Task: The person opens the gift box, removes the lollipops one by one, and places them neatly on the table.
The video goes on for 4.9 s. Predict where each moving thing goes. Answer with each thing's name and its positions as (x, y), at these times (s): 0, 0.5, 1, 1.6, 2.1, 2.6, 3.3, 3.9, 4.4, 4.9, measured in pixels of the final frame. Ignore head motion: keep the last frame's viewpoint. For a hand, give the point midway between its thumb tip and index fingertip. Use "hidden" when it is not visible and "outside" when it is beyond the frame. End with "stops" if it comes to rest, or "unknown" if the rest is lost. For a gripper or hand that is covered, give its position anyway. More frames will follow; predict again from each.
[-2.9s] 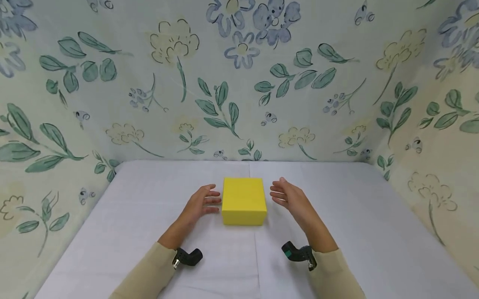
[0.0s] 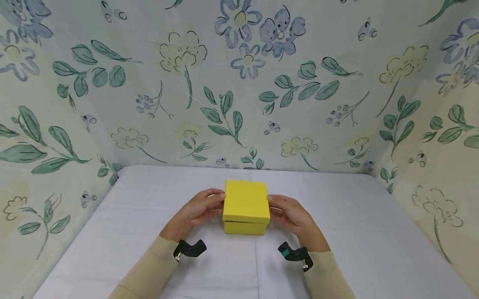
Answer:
yellow gift box lid: (246, 200) (241, 190) (228, 188) (214, 190) (211, 190) (211, 189) (198, 189) (193, 199) (191, 208) (187, 207)
left hand: (229, 194) (223, 183) (208, 182) (195, 184) (192, 187) (192, 191) (178, 194) (174, 208) (170, 212) (167, 212)
right hand: (270, 197) (270, 188) (257, 186) (242, 190) (238, 194) (235, 198) (220, 207) (209, 217) (208, 224) (205, 224)

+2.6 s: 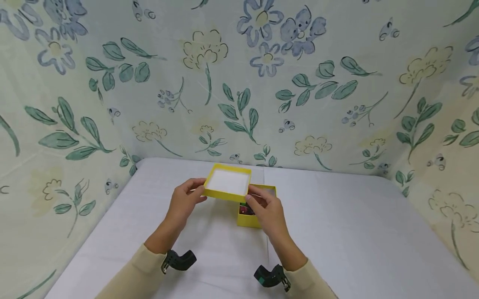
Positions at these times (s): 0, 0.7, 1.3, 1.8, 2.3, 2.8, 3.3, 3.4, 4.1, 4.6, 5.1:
yellow gift box lid: (228, 183) (215, 182) (210, 191) (207, 200) (204, 199) stops
left hand: (209, 184) (196, 186) (191, 199) (186, 203) (184, 203) (185, 203) (187, 202) (186, 200) (227, 180) (243, 185) (248, 191)
right hand: (251, 192) (236, 200) (226, 209) (223, 216) (221, 216) unknown

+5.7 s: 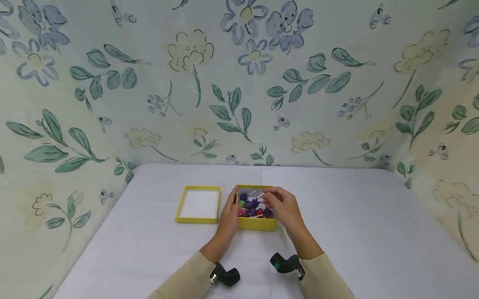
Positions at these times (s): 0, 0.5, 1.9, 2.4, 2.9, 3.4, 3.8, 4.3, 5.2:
right hand: (269, 192) (268, 193) (261, 188) (259, 190) (256, 192) (254, 193) (256, 191) (259, 189) (262, 186)

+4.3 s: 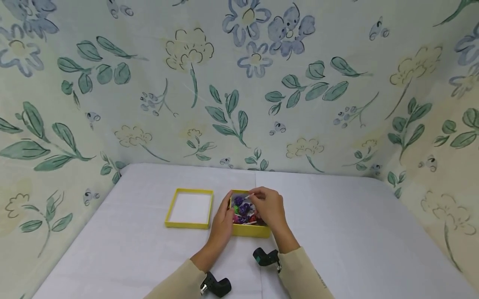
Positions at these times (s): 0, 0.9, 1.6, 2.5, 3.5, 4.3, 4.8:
purple and red wrapped lollipop: (239, 200) (240, 197) (248, 194) (276, 196) (303, 192) (313, 197) (313, 202)
right hand: (254, 195) (257, 191) (269, 190) (297, 192) (325, 192) (337, 199) (335, 202)

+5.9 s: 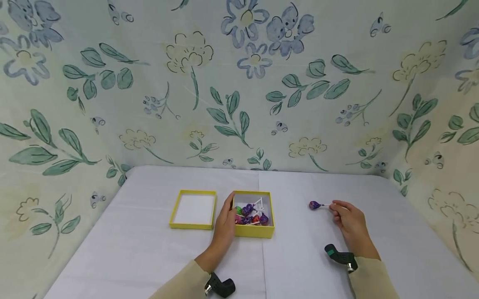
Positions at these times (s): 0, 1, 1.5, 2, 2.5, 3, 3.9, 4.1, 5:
right hand: (337, 204) (341, 202) (342, 188) (312, 190) (292, 196) (283, 202) (272, 209) (272, 209) (267, 210)

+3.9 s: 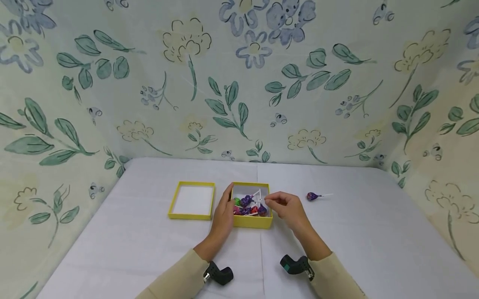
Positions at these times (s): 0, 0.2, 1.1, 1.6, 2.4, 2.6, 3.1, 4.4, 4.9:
purple wrapped lollipop: (248, 199) (248, 199) (248, 199) (248, 199) (250, 200) (252, 201) (255, 201) (261, 198) (266, 194)
right hand: (270, 201) (270, 201) (265, 202) (265, 203) (266, 201) (266, 200) (271, 196) (283, 192) (288, 189)

